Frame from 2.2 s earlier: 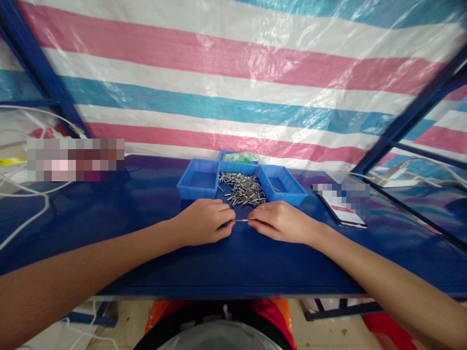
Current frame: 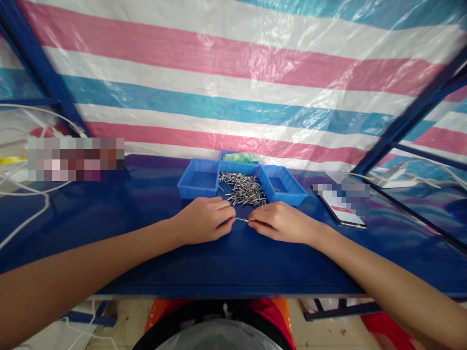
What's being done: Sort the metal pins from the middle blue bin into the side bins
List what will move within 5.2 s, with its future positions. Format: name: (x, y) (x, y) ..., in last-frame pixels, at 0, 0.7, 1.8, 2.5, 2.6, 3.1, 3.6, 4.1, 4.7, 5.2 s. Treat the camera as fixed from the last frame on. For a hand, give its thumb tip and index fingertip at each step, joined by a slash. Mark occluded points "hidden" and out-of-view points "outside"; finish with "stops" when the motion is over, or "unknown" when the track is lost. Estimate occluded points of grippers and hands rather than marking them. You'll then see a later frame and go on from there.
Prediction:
silver metal pin: (242, 220) (242, 219) (243, 223) (242, 220) (241, 220) (244, 224) (240, 226) (240, 223) (265, 192) hidden
left hand: (233, 219)/(229, 221) (234, 218)/(230, 220) (239, 224)/(238, 223) (235, 223)/(231, 224) (234, 222)/(230, 224) (240, 225)/(240, 224) (239, 226)/(238, 228) (238, 226)/(231, 226) (231, 217)/(229, 219) (230, 219)/(228, 218)
right hand: (251, 226)/(250, 228) (251, 225)/(250, 228) (247, 228)/(244, 228) (250, 224)/(250, 226) (251, 224)/(250, 227) (247, 227)/(248, 233) (246, 231)/(242, 229) (246, 227)/(245, 229) (266, 195)/(265, 197) (287, 179)/(288, 180)

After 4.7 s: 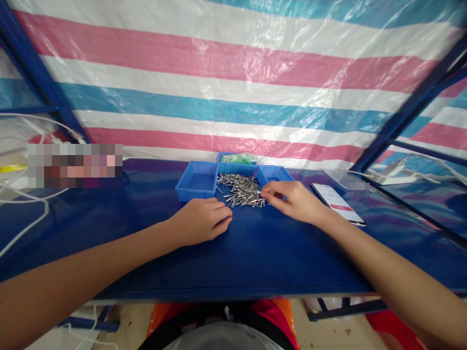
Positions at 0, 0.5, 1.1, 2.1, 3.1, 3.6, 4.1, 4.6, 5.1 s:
blue plastic bin: (276, 178) (279, 185) (281, 175) (289, 183) (278, 185) stops
left hand: (230, 219)/(228, 220) (229, 220)/(227, 220) (228, 220)/(226, 221) (228, 222)/(224, 223) (230, 219)/(238, 206) (230, 221)/(232, 222) (229, 214)/(233, 217) (232, 219)/(235, 223) (230, 222)/(232, 225)
right hand: (264, 195)/(263, 198) (286, 179)/(287, 180) (293, 170)/(297, 169) (291, 177)/(292, 182) (245, 236)/(239, 237) (243, 224)/(238, 227) (238, 218)/(234, 215) (240, 221)/(236, 220) (241, 223)/(237, 218)

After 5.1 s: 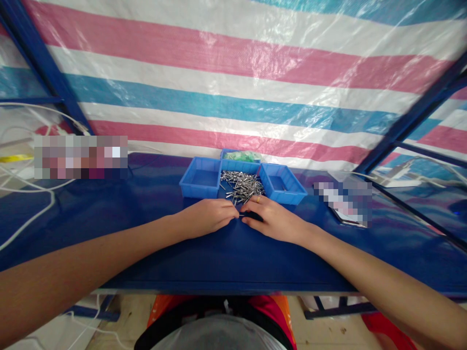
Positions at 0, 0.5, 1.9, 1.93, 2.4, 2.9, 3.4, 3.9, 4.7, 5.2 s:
silver metal pin: (240, 216) (242, 219) (241, 218) (241, 218) (240, 217) (242, 216) (242, 220) (249, 223) (251, 221) (244, 222)
left hand: (233, 219)/(234, 221) (235, 222)/(239, 224) (233, 219)/(232, 219) (233, 219)/(231, 219) (233, 217)/(232, 218) (237, 215)/(235, 216) (240, 222)/(237, 219) (240, 230)/(245, 224) (239, 228)/(247, 219) (240, 226)/(240, 221)
right hand: (244, 220)/(240, 215) (248, 218)/(241, 215) (249, 223)/(247, 226) (249, 223)/(247, 226) (249, 222)/(247, 226) (248, 222)/(247, 226) (247, 222)/(248, 227) (249, 222)/(245, 226) (249, 221)/(250, 227) (247, 224)/(250, 228)

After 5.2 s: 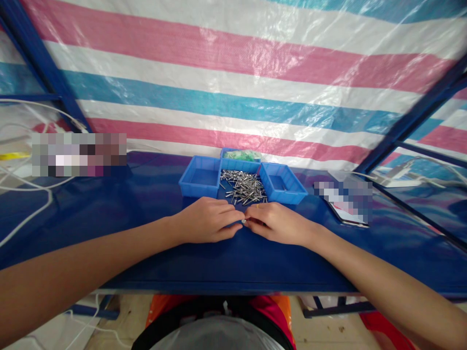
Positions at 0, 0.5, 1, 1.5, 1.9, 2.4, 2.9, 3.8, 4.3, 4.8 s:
left hand: (240, 226)/(240, 220) (233, 218)/(233, 217) (232, 218)/(233, 219) (240, 228)/(242, 228) (235, 218)/(236, 220) (239, 221)/(234, 215) (233, 220)/(230, 221) (237, 214)/(236, 216) (234, 222)/(231, 225) (234, 222)/(231, 226)

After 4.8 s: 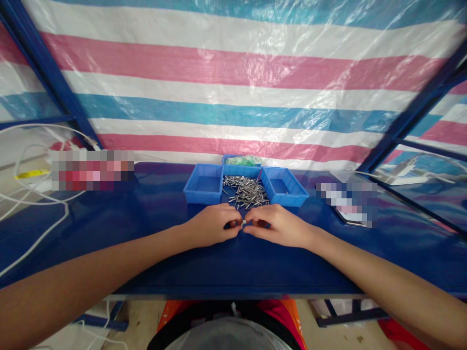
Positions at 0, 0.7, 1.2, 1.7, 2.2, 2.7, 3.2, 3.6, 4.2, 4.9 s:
silver metal pin: (244, 223) (244, 221) (222, 192) (215, 187) hidden hidden hidden hidden hidden hidden
silver metal pin: hidden hidden hidden hidden hidden (253, 208) (249, 221) (244, 229) (245, 222) (246, 225)
left hand: (238, 227)/(235, 230) (238, 221)/(238, 222) (215, 190)/(214, 191) (210, 187)/(208, 189) (232, 221)/(235, 219) (235, 236)/(235, 235) (237, 225)/(237, 223) (241, 229)/(239, 231) (236, 223)/(234, 226) (242, 227)/(243, 224)
right hand: (246, 231)/(246, 228) (249, 230)/(246, 227) (255, 217)/(250, 214) (257, 213)/(252, 210) (259, 213)/(252, 214) (259, 214)/(254, 215) (257, 222)/(252, 225) (251, 230)/(250, 233) (253, 225)/(256, 230) (252, 229)/(255, 235)

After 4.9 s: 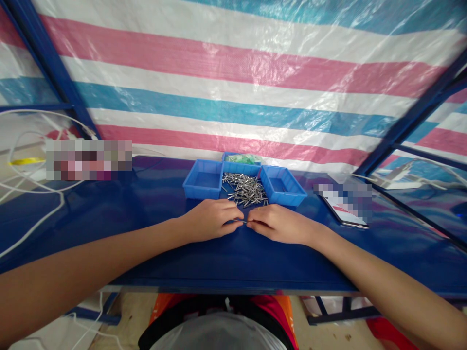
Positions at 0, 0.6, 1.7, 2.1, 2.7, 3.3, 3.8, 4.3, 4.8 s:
left hand: (240, 223)/(241, 221) (238, 220)/(239, 221) (239, 223)/(236, 223) (238, 222)/(235, 222) (234, 215)/(230, 218) (236, 216)/(232, 219) (236, 217)/(230, 219) (236, 220)/(230, 222) (233, 221)/(229, 224)
right hand: (250, 225)/(252, 232) (249, 224)/(249, 229) (247, 228)/(246, 226) (249, 222)/(251, 229) (251, 221)/(255, 228) (251, 223)/(253, 227) (253, 221)/(251, 225) (252, 220)/(247, 222) (252, 220)/(245, 219)

